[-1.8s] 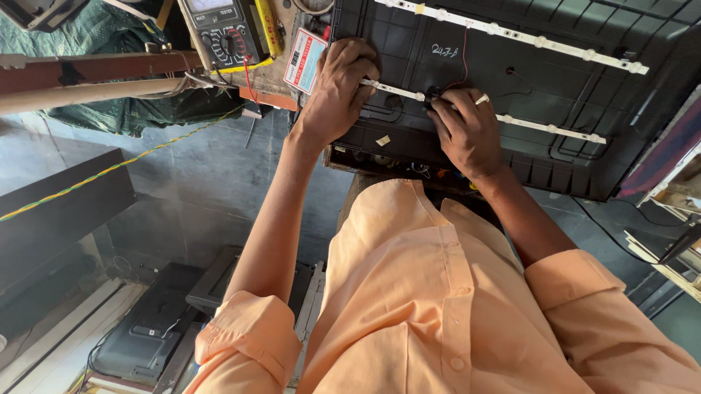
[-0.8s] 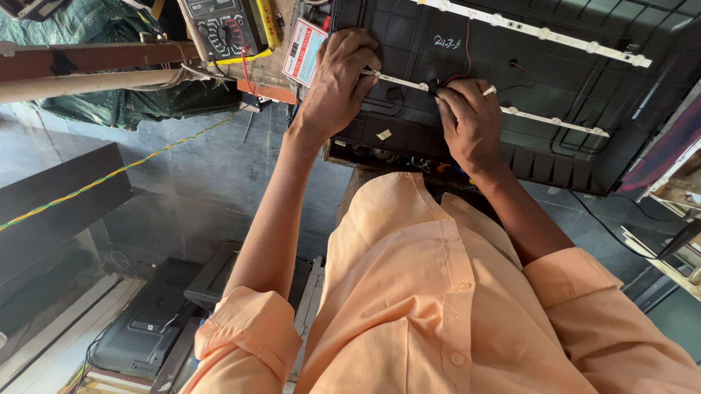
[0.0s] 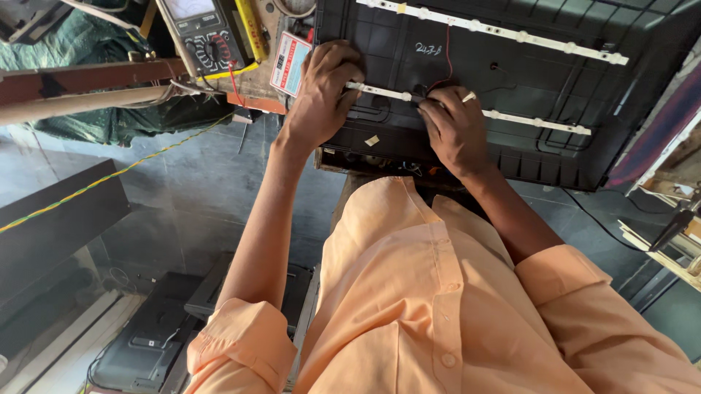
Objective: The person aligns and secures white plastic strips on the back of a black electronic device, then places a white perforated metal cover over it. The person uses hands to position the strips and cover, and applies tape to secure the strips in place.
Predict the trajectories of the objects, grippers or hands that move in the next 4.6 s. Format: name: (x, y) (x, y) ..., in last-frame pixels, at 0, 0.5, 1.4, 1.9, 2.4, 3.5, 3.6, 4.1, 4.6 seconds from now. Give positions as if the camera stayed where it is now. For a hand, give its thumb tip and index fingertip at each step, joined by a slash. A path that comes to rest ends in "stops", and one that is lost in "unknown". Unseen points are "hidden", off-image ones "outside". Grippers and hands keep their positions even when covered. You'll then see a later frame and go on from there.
white LED strip without wires: (673, 146) (673, 146) outside outside hidden (454, 135) (455, 135) (456, 130) (470, 128)
left hand: (358, 96)/(359, 78) (357, 100)/(366, 83) (352, 97)/(361, 77) (353, 94)/(360, 78) (349, 80)/(352, 61) (347, 69)/(354, 59) (347, 69)/(354, 59) (348, 76)/(355, 61) (350, 84)/(362, 59)
right hand: (421, 111)/(421, 104) (492, 119)/(503, 106) (691, 119)/(698, 114) (689, 116)/(695, 117) unknown

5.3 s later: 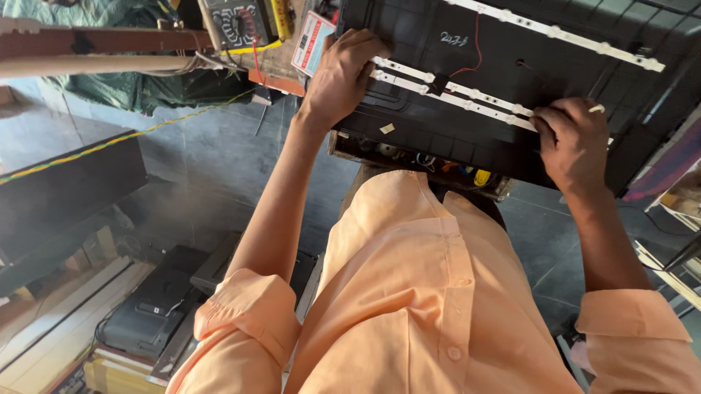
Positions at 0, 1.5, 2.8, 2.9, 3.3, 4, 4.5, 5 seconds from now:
left hand: (370, 64)/(384, 52) (366, 78)/(376, 54) (384, 91)/(373, 51) (383, 92)/(372, 45) (381, 93)/(372, 54) (386, 91)/(382, 76) stops

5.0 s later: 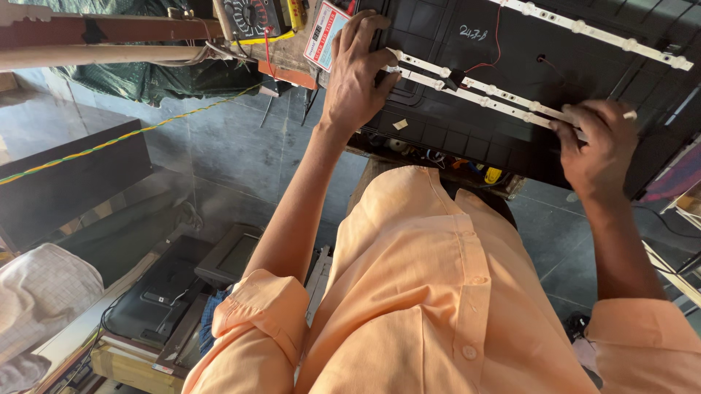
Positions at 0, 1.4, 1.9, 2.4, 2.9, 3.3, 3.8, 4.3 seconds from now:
left hand: (399, 79)/(394, 65) (399, 83)/(397, 65) (394, 81)/(389, 73) (380, 69)/(390, 57) stops
right hand: (556, 127)/(565, 119) (569, 136)/(575, 133) (564, 138)/(574, 140) (585, 139)/(586, 133) (590, 139)/(588, 132) (582, 144)/(584, 138) (555, 146)/(558, 138) (540, 142)/(546, 136)

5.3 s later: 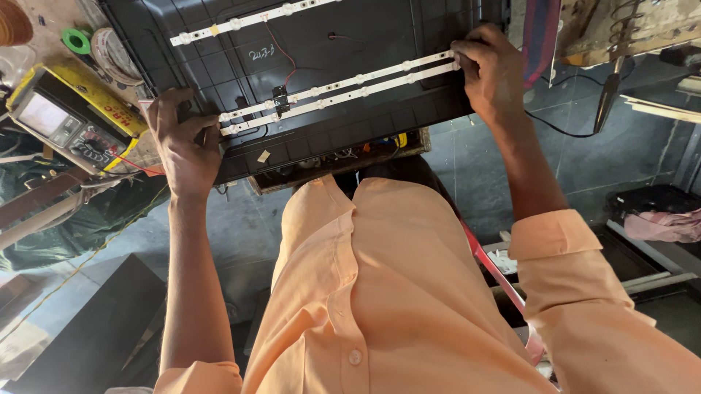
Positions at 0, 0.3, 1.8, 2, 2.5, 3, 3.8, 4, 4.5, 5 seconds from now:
right hand: (461, 55)/(457, 47) (457, 63)/(459, 58) (459, 53)/(456, 43) (464, 63)/(464, 54) (455, 75)/(463, 54) (456, 66)/(459, 37) (451, 57)/(491, 21) (446, 63)/(471, 35) (453, 77)/(452, 75) (459, 74)/(455, 74)

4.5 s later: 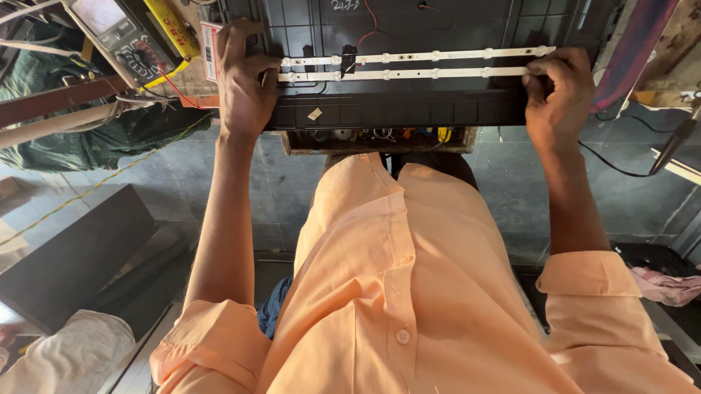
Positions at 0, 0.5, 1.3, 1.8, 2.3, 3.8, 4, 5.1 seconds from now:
white LED strip without wires: (412, 73) (409, 71) (429, 69) (431, 69) (415, 73) (341, 107) (348, 106) (362, 99)
left hand: (273, 67)/(278, 63) (276, 67)/(279, 63) (277, 65)/(285, 59) (278, 65)/(284, 58) (275, 67)/(282, 59) (276, 66)/(285, 57) (276, 69)/(286, 59) (294, 72)/(286, 72)
right hand: (530, 78)/(532, 74) (538, 76)/(535, 74) (539, 71)/(538, 66) (538, 68)/(537, 63) (543, 71)/(543, 66) (562, 63)/(554, 56) stops

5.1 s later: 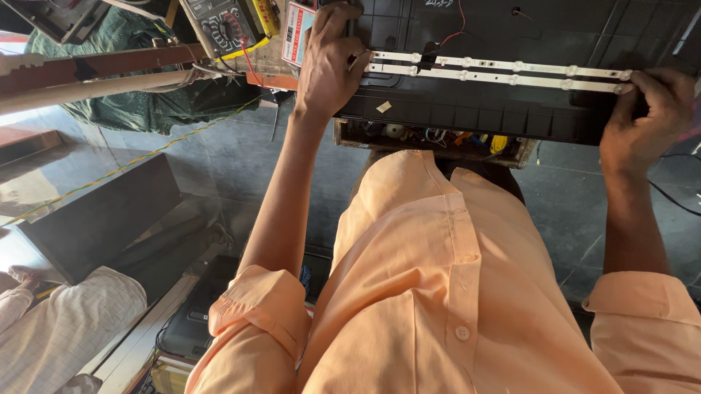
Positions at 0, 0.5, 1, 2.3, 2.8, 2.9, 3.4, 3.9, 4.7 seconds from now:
white LED strip without wires: (499, 78) (491, 80) (482, 82) (694, 47) outside outside outside stops
right hand: (633, 94)/(630, 88) (611, 95)/(615, 81) (459, 94)/(467, 78) (552, 100)/(557, 83) outside outside (641, 50)/(640, 26) (454, 79)/(454, 64) (447, 66)/(449, 51)

